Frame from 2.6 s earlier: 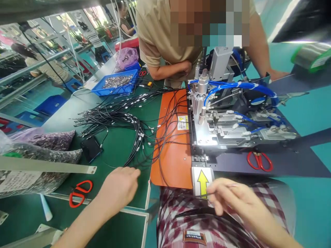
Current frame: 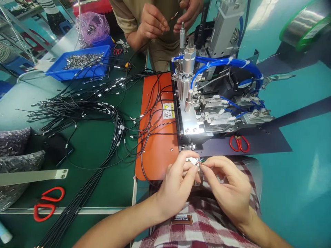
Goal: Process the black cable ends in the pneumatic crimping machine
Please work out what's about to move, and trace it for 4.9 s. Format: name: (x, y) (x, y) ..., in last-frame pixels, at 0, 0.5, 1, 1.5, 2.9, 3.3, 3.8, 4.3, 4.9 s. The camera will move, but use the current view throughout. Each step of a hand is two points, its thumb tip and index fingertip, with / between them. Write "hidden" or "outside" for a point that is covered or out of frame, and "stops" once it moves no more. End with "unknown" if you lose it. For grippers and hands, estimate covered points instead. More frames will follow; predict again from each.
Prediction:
left hand: (198, 167)/(199, 160) (196, 168)/(198, 158) (196, 161)/(196, 162) (198, 161)/(194, 162) (197, 161)/(194, 166) (197, 159)/(193, 165) (199, 161)/(193, 166) stops
right hand: (204, 167)/(203, 167) (206, 167)/(206, 169) (198, 164)/(198, 168) (199, 167)/(198, 170) (200, 165)/(200, 166) (198, 165)/(199, 169) (201, 166)/(201, 169) stops

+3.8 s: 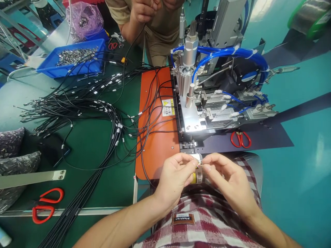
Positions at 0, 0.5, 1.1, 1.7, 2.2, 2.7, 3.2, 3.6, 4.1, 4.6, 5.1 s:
black cable with stripped end: (199, 163) (199, 164) (200, 164) (198, 162) (202, 165) (206, 171) (205, 165) (201, 162) (193, 143) stops
left hand: (202, 159)/(196, 164) (202, 161)/(196, 166) (201, 161)/(196, 165) (200, 158)/(195, 164) (203, 166)/(202, 168) (210, 171)/(203, 171) (208, 164)/(202, 168) (203, 165)/(198, 162) (187, 147)/(194, 146) (187, 146)/(191, 146) (188, 147)/(191, 146)
right hand: (203, 164)/(203, 167) (204, 162)/(205, 168) (205, 163)/(206, 169) (203, 164)/(201, 166) (203, 163)/(209, 174) (204, 165)/(208, 174) (204, 164)/(208, 174) (206, 157)/(210, 167) (197, 141)/(201, 147) stops

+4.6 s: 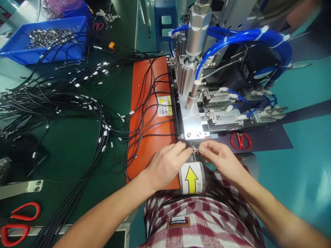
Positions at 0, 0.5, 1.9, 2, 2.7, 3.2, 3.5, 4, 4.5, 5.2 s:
right hand: (197, 147)/(201, 154) (199, 147)/(202, 153) (198, 147)/(201, 155) (198, 147)/(201, 155) (201, 151)/(199, 153) (201, 149)/(200, 152) (200, 147)/(200, 152) (197, 148)/(197, 149) (199, 147)/(199, 152) (197, 154)/(197, 157)

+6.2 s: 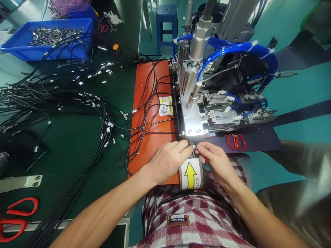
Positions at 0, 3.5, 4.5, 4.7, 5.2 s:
black cable with stripped end: (193, 147) (165, 152) stops
black cable with stripped end: hidden (158, 235) (185, 178) stops
left hand: (188, 153)/(191, 152) (119, 202)/(126, 199) (187, 182)/(184, 184) (184, 178)/(183, 180) (189, 180)/(186, 181)
right hand: (196, 145)/(198, 151) (169, 217)/(167, 229) (190, 174)/(189, 179) (195, 170)/(191, 175) (190, 174)/(191, 178)

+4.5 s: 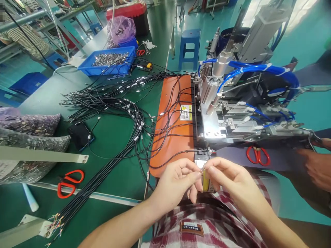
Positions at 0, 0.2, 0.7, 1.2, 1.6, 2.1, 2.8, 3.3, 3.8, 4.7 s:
black cable with stripped end: (202, 170) (201, 170) (203, 170) (206, 173) (205, 178) (203, 177) (203, 173) (200, 171) stops
left hand: (204, 172)/(201, 175) (201, 169)/(200, 173) (206, 171)/(202, 174) (210, 176)/(205, 177) (203, 182)/(205, 187) (203, 176)/(199, 177) (201, 170)/(198, 172) (198, 169)/(193, 171) stops
right hand: (207, 166)/(205, 173) (212, 164)/(208, 171) (207, 167)/(207, 172) (211, 168)/(212, 178) (210, 174)/(213, 184) (209, 186)/(205, 183) (208, 175)/(208, 177) (204, 174)/(205, 179) (202, 173)/(201, 180) (201, 173)/(199, 177)

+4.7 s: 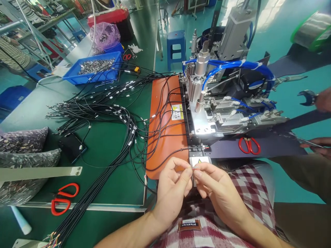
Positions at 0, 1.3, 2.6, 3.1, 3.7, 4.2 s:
black cable with stripped end: (193, 170) (191, 174) (195, 174) (195, 174) (195, 177) (198, 179)
left hand: (192, 168)/(188, 170) (194, 171)/(191, 177) (195, 174)/(194, 179) (195, 172)/(194, 175) (198, 172)/(193, 178) (202, 181)/(198, 182)
right hand: (194, 170)/(193, 174) (187, 177)/(192, 189) (195, 173)/(196, 177) (195, 171)/(197, 185) (197, 177)/(200, 186) (200, 175)/(202, 184)

